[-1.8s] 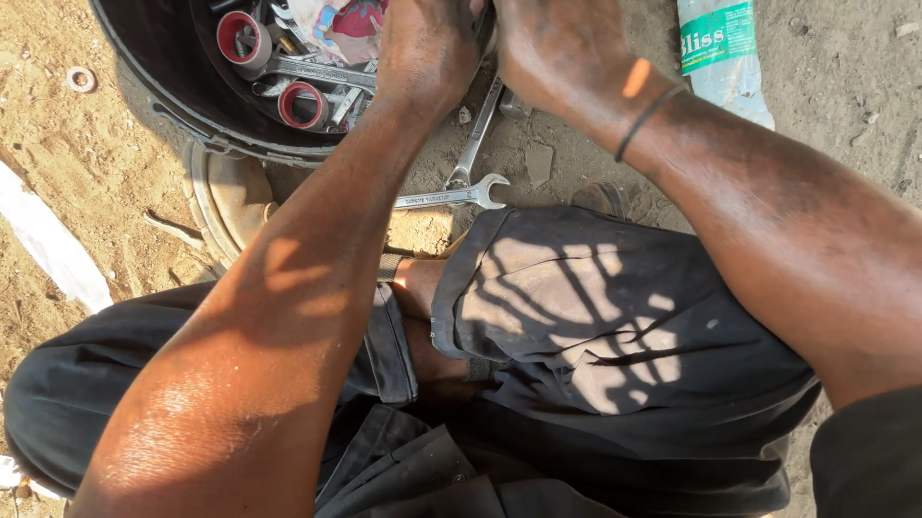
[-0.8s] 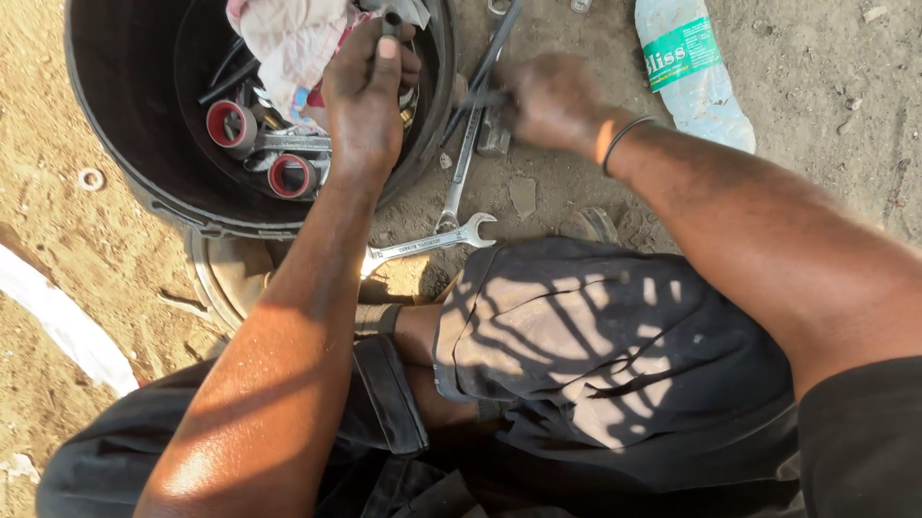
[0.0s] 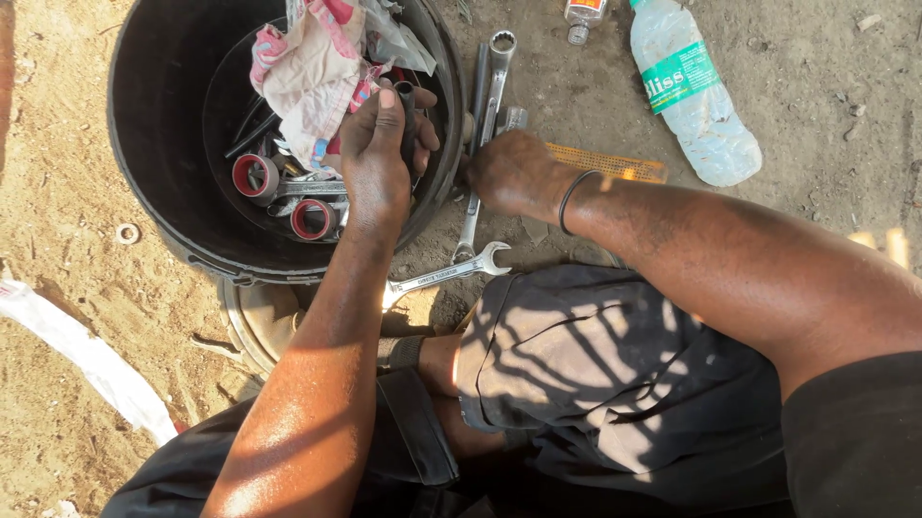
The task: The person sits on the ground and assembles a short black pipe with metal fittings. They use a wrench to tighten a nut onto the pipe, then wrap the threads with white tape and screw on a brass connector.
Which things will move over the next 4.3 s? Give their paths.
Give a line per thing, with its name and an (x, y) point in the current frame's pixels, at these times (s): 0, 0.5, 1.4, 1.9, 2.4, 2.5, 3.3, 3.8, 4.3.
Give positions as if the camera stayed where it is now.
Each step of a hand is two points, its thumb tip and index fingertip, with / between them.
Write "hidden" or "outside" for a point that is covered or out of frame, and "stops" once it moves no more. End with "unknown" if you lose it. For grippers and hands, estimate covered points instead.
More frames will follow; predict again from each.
short black pipe: (406, 118) (407, 119) (403, 124) (424, 148) (420, 160) (419, 160) (426, 158) stops
dark grey rod: (478, 98) (479, 111) (460, 26) (315, 190) stops
flat metal knife blade: hidden hidden hidden hidden (454, 108) (452, 110) (450, 117) (442, 121) (434, 129)
left hand: (384, 89)/(427, 103) (387, 89)/(428, 105) (383, 103)/(413, 114) (412, 126)/(432, 139) (406, 137)/(424, 143) (405, 141)/(420, 144) (428, 145)/(415, 133) (431, 152)/(443, 142) (435, 159)/(445, 149)
right hand: (470, 176)/(483, 179) (470, 195)/(485, 196) (541, 10)/(536, 39) (462, 64)/(469, 97) (455, 149)/(471, 126) (454, 156)/(472, 130) (441, 147)/(480, 141) (434, 158)/(473, 138) (429, 173)/(468, 136)

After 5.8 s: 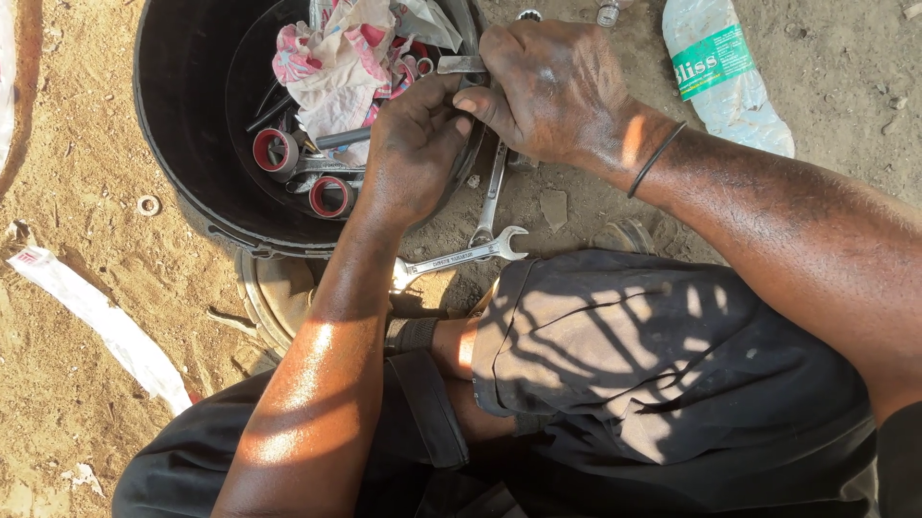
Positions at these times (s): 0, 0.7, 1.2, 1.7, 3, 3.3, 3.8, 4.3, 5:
short black pipe: (468, 98) (469, 107) (464, 104) (461, 101) (455, 104) (456, 105) (454, 106) stops
left hand: (469, 121)/(479, 84) (470, 128)/(479, 104) (467, 121)/(477, 95) (467, 116)/(474, 88) (460, 113)/(466, 85) (459, 112)/(451, 74) (456, 112)/(450, 75) (450, 111)/(442, 74) (448, 115)/(432, 72)
right hand: (456, 111)/(511, 73) (458, 123)/(503, 80) (452, 114)/(497, 74) (450, 111)/(496, 73) (454, 107)/(503, 73) (451, 108)/(504, 76) (450, 107)/(502, 80) (447, 106)/(500, 83) (447, 106)/(497, 87)

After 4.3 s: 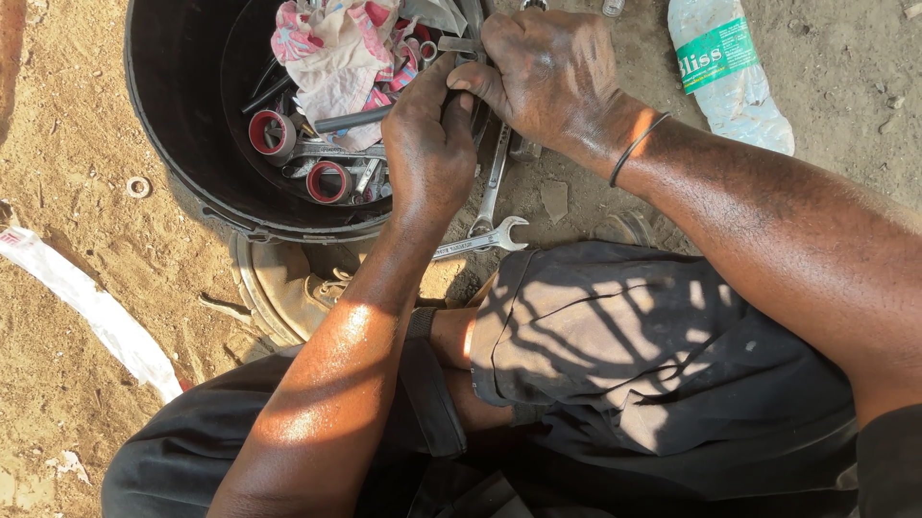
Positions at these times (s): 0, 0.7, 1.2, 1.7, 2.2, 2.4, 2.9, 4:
left hand: (459, 92)/(452, 53) (457, 96)/(442, 50) (450, 101)/(434, 54) (457, 97)/(448, 53) (471, 110)/(462, 85) (469, 109)/(463, 77) (462, 105)/(456, 73) (459, 102)/(444, 72)

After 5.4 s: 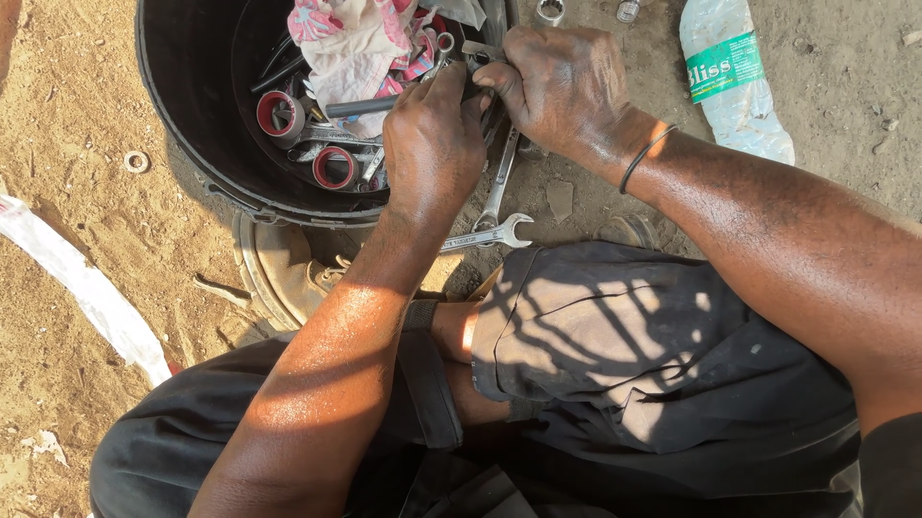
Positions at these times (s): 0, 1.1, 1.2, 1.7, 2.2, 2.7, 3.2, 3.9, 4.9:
left hand: (480, 97)/(461, 71) (472, 93)/(466, 40) (470, 93)/(466, 47) (478, 93)/(464, 65) (474, 92)/(457, 63) (471, 93)/(454, 63) (481, 98)/(466, 73) (480, 100)/(466, 73) (472, 99)/(454, 74)

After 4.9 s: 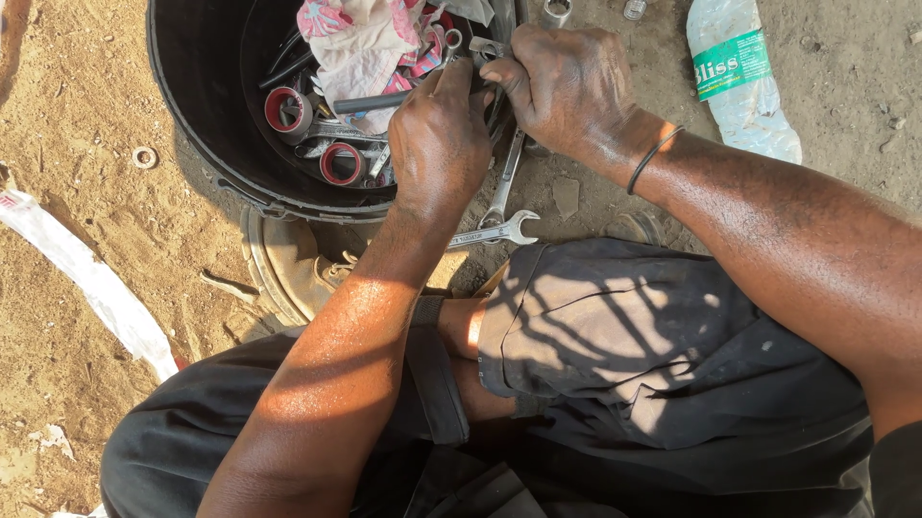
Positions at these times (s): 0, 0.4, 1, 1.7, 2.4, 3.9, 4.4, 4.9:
flat metal knife blade: (490, 46) (488, 48) (492, 46) (495, 53) (490, 49) (481, 37) (476, 35) (478, 29)
left hand: (484, 93)/(466, 67) (480, 93)/(464, 71) (485, 93)/(467, 81) (484, 95)/(472, 87) (484, 93)/(470, 82) (470, 83)/(468, 58) (478, 81)/(474, 59) (482, 86)/(476, 52)
right hand: (483, 70)/(527, 73) (487, 71)/(526, 76) (485, 70)/(530, 76) (485, 92)/(548, 74) (482, 82)/(532, 71) (476, 82)/(525, 44) (472, 74)/(517, 25) (478, 74)/(517, 14)

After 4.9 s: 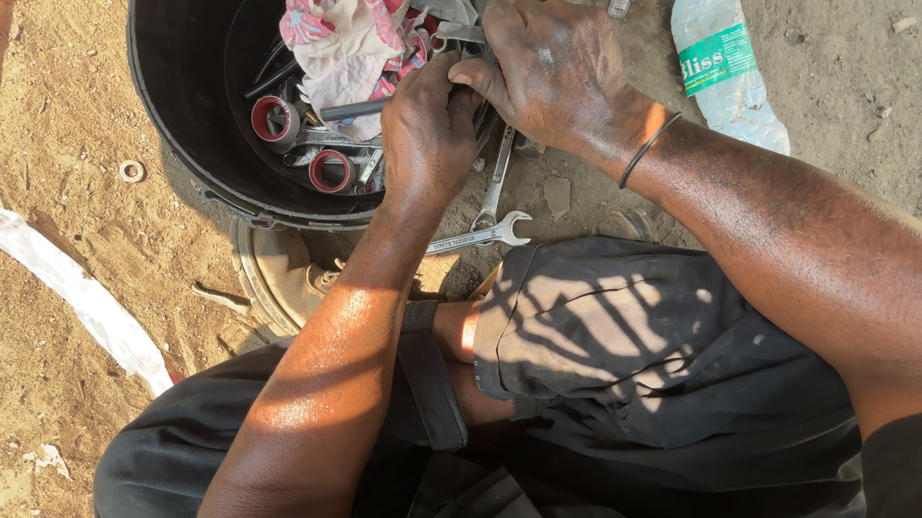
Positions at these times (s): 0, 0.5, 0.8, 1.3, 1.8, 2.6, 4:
left hand: (468, 88)/(461, 55) (470, 92)/(463, 59) (470, 90)/(461, 60) (470, 85)/(459, 65) (469, 84)/(456, 64) (465, 84)/(451, 66) (450, 79)/(445, 66)
right hand: (463, 77)/(500, 16) (460, 73)/(505, 31) (459, 73)/(506, 36) (458, 69)/(505, 33) (457, 68)/(502, 36) (458, 71)/(509, 54) (449, 69)/(501, 41)

